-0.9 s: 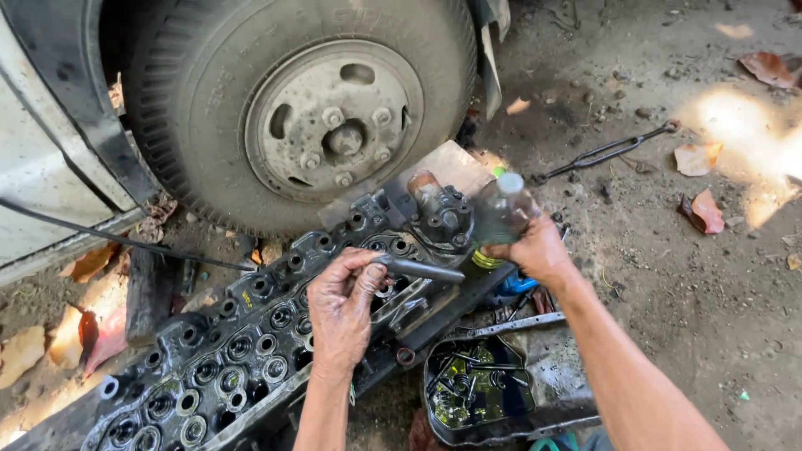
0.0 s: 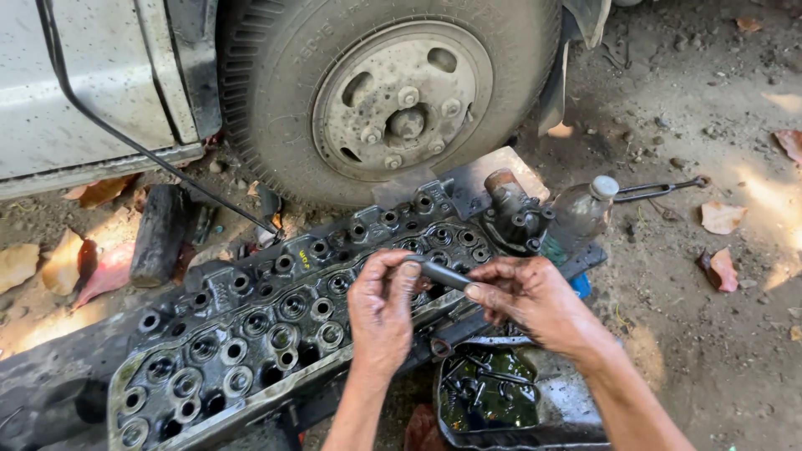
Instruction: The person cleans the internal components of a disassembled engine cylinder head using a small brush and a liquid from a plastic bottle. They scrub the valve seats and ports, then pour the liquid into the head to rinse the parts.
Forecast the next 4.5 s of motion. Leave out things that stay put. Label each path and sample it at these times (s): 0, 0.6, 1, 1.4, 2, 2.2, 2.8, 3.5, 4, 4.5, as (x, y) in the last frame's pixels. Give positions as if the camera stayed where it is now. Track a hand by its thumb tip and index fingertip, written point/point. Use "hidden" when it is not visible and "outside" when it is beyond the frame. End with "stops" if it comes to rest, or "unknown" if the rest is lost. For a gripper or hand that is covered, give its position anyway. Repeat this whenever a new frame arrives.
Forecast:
rolled dark gray sandpaper: (439, 273) (420, 245) (417, 258) (421, 273) (435, 277) (441, 266) (445, 263) (454, 267) (460, 275) (446, 282)
right hand: (470, 303)/(462, 295) (417, 260)/(414, 253) (440, 267)/(433, 252) (450, 286)/(447, 279) (462, 291)/(458, 289) (470, 276)/(468, 279) (474, 279)/(468, 274) (478, 282)/(473, 277) (483, 292)/(478, 287) (471, 299)/(468, 289)

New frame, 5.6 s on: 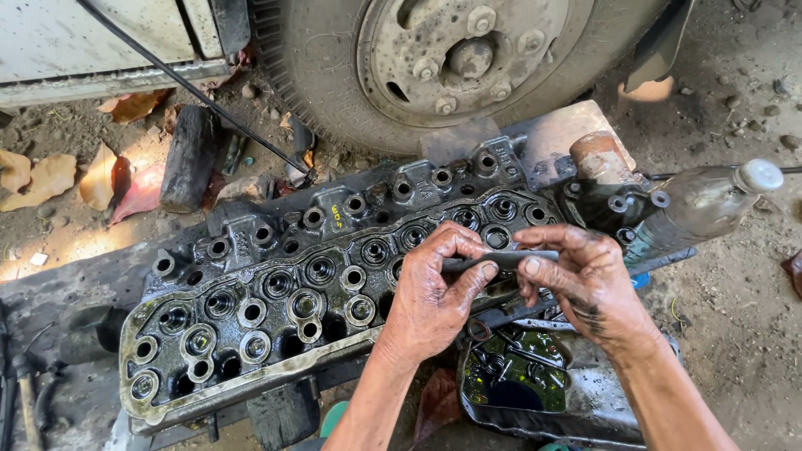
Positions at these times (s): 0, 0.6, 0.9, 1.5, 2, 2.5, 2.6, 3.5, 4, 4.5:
rolled dark gray sandpaper: (501, 261) (498, 260) (486, 251) (532, 227) (519, 231) (521, 240) (527, 236) (484, 177) (521, 196) (512, 209)
left hand: (497, 264)/(491, 263) (493, 270)/(491, 255) (481, 257)/(468, 225) (514, 204)/(503, 178) (519, 230)/(507, 190) (538, 251)/(523, 230) (544, 246)/(529, 223) (492, 186)/(479, 153) (518, 218)/(533, 195) (514, 215)/(527, 199)
right hand: (525, 268)/(521, 255) (525, 280)/(532, 264) (515, 267)/(519, 268) (563, 254)/(566, 243) (571, 270)/(551, 255) (562, 275)/(581, 265) (568, 268)/(589, 263) (685, 224)/(689, 244) (785, 219)/(772, 252) (671, 239)/(764, 157)

